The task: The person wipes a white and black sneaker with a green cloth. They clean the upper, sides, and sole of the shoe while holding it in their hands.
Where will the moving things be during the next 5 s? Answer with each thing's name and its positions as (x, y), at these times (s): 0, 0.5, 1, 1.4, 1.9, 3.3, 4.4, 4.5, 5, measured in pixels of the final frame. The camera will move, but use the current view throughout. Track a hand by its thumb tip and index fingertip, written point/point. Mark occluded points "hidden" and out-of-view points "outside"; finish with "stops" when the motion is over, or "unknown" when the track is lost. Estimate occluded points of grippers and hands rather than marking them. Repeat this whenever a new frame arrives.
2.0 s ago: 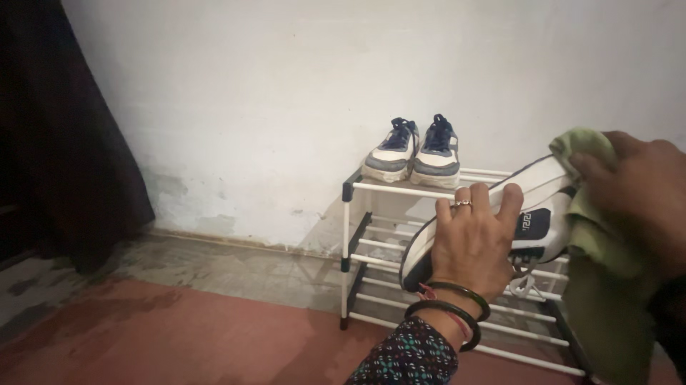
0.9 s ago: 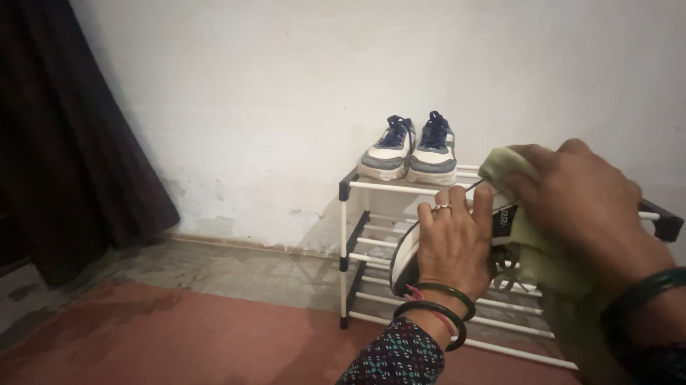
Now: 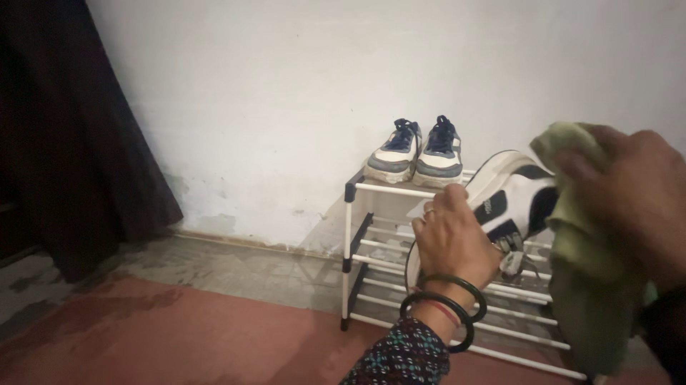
white and black sneaker: (495, 217) (494, 229) (493, 223) (472, 216) (469, 228) (435, 195) (443, 185) (442, 182) (434, 187)
green cloth: (587, 244) (560, 247) (551, 247) (523, 274) (521, 285) (493, 223) (478, 208) (485, 205) (476, 202)
left hand: (490, 246)/(462, 199) (502, 215)/(492, 207) (483, 175)/(490, 195) (468, 172)/(471, 184) (475, 184)/(469, 220) (436, 167)/(404, 205) (418, 173)/(447, 187) (422, 175)/(450, 189) (416, 176)/(445, 182)
right hand: (556, 149)/(571, 134) (527, 159)/(542, 141) (511, 159)/(536, 136) (480, 194)/(512, 183) (478, 217)/(503, 209) (488, 233)/(481, 207) (462, 234)/(458, 206) (470, 230)/(471, 201) (473, 224)/(459, 207)

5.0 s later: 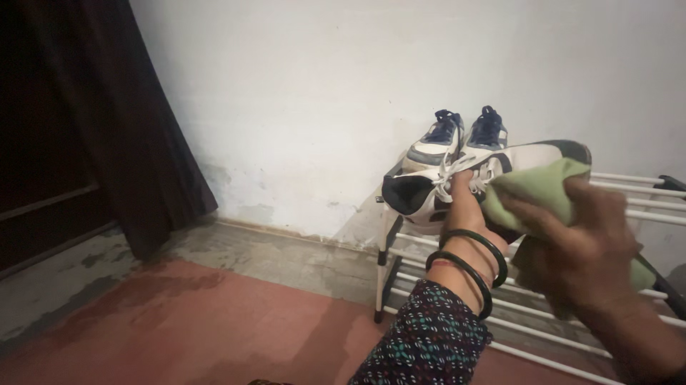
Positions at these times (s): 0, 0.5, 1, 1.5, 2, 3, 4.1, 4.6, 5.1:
white and black sneaker: (487, 182) (494, 201) (502, 198) (535, 219) (513, 205) (530, 214) (549, 238) (522, 217) (565, 232)
green cloth: (538, 198) (618, 254) (568, 267) (599, 253) (566, 270) (586, 252) (629, 236) (580, 255) (674, 238)
left hand: (468, 170)/(498, 176) (482, 175)/(462, 199) (500, 169)/(499, 171) (542, 203)/(543, 206) (502, 180)/(517, 188) (535, 196)/(560, 198) (569, 218)/(573, 223) (538, 186)/(542, 189) (589, 250)/(564, 188)
right hand: (533, 222)/(518, 202) (592, 186)/(582, 162) (539, 203)/(546, 170) (578, 179)/(594, 141) (539, 205)/(561, 164) (585, 167)/(611, 139) (652, 139)/(678, 110) (576, 167)/(597, 140) (675, 116)/(672, 112)

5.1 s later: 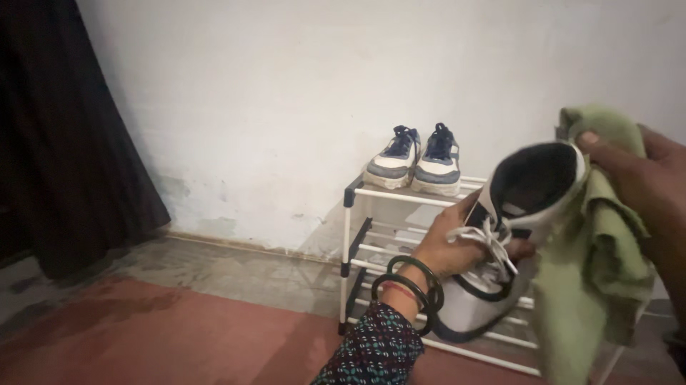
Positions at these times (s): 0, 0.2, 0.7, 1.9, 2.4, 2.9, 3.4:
white and black sneaker: (504, 237) (510, 222) (531, 243) (504, 231) (490, 229) (527, 218) (503, 213)
green cloth: (590, 241) (640, 249) (638, 287) (553, 250) (546, 236) (605, 253) (591, 292)
left hand: (523, 254)/(503, 197) (500, 253)/(491, 177) (511, 273)/(507, 191) (523, 268)/(472, 198) (496, 225)/(471, 239) (493, 206)/(515, 207) (452, 208)/(499, 197)
right hand: (586, 135)/(585, 131) (581, 157)/(585, 159) (558, 207)/(588, 188) (492, 168)/(510, 151) (507, 164)/(535, 141) (560, 168)/(566, 166) (543, 214)/(568, 203)

